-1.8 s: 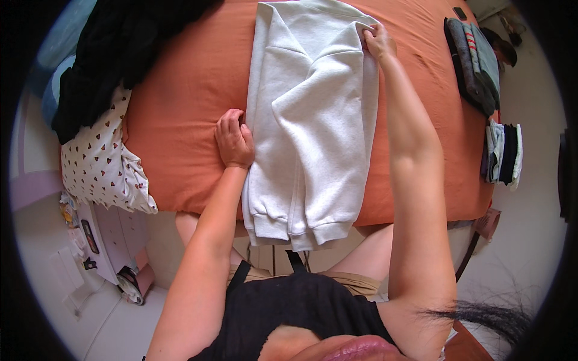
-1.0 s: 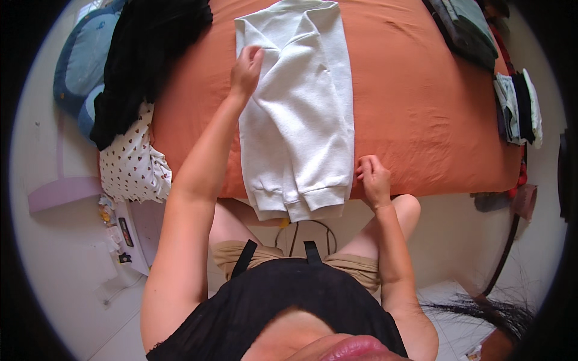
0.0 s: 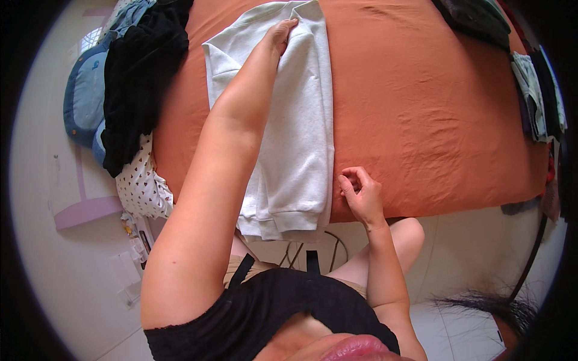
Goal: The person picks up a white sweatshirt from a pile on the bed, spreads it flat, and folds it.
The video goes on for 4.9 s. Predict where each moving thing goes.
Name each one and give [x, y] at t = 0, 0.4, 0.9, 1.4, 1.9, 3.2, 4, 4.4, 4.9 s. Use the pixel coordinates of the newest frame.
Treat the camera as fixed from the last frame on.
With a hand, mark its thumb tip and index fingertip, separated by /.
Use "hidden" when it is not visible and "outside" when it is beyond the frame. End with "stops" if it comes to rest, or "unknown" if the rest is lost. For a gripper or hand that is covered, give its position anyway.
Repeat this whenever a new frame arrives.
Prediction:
white sweatshirt: [284, 122] [276, 123] [277, 125] [278, 124] [274, 132] [274, 132] [272, 116] [279, 111] [280, 110]
left hand: [297, 18]/[305, 22] [286, 26]/[279, 38] [291, 42]/[280, 44] [312, 48]/[310, 28] [294, 51]/[290, 32] [282, 174]/[276, 150] [287, 142]/[281, 118] [290, 143]/[284, 118] [292, 143]/[286, 118]
right hand: [340, 179]/[343, 176] [332, 182]/[339, 174] [332, 188]/[336, 165] [331, 193]/[331, 168] [316, 192]/[329, 171] [312, 196]/[310, 173] [324, 74]/[327, 64] [318, 32]/[323, 31] [302, 37]/[303, 16]

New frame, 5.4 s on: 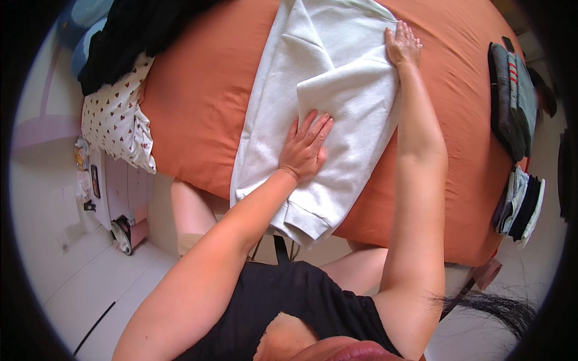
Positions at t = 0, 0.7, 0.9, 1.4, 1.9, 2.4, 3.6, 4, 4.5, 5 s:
white sweatshirt: [321, 101] [323, 110] [320, 109] [322, 112] [321, 133] [324, 109] [318, 126] [317, 131] [324, 105] [322, 115]
left hand: [319, 148]/[331, 121] [322, 139]/[330, 115] [318, 141]/[328, 117] [322, 141]/[334, 117] [326, 139]/[335, 114] [339, 111]/[348, 87] [297, 184]/[305, 159] [263, 182]/[253, 161] [259, 170]/[263, 165] [260, 191]/[266, 189]
right hand: [388, 29]/[402, 21] [316, 90]/[332, 63] [338, 69]/[352, 49] [343, 115]/[357, 91] [331, 198]/[342, 177] [335, 192]/[342, 170] [341, 181]/[347, 162] [333, 208]/[337, 193] [335, 185]/[339, 178] [331, 206]/[334, 195]

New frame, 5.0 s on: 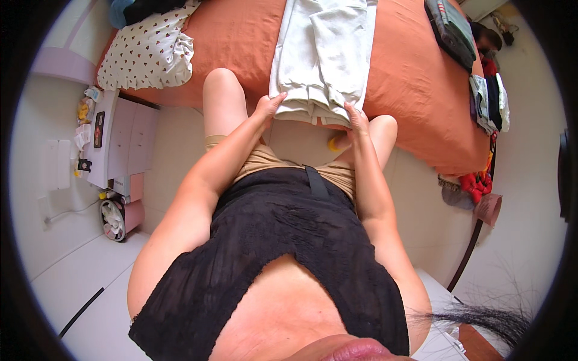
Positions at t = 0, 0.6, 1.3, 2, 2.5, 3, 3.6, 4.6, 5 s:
white sweatshirt: [323, 43] [324, 56] [325, 55] [323, 64] [323, 55] stops
left hand: [286, 92]/[287, 99] [285, 109]/[288, 116] [295, 119]/[297, 124] [300, 132]/[299, 135] [292, 100]/[281, 84] [328, 58]/[330, 43] [323, 70]/[331, 54] unknown
right hand: [344, 102]/[343, 101] [350, 121]/[342, 120] [347, 122]/[323, 119] [346, 119]/[327, 116] [318, 137]/[315, 141] [340, 81]/[345, 69] [345, 45]/[356, 34] [353, 16]/[364, 11] [353, 12]/[364, 7]

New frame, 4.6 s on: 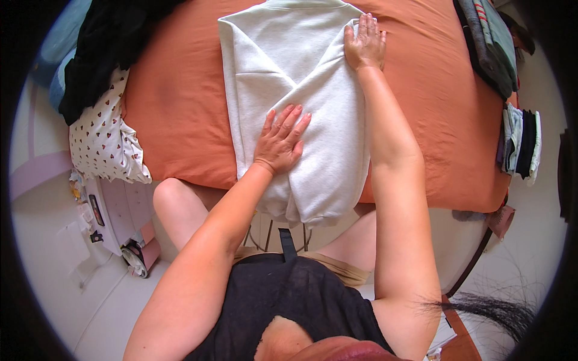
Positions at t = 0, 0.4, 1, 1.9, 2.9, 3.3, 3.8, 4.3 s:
right hand: [348, 27]/[365, 14] [347, 17]/[365, 5] [313, 138]/[320, 110] [317, 56]/[332, 34] [323, 61]/[335, 40] [304, 117]/[309, 94] unknown

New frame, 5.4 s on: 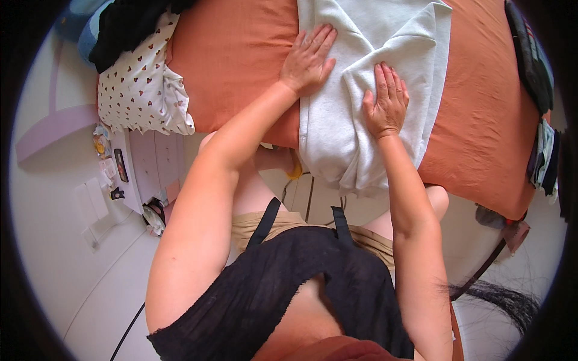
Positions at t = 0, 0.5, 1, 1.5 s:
left hand: [335, 60]/[336, 33] [324, 7]/outside [323, 11]/outside [351, 95]/[363, 72]

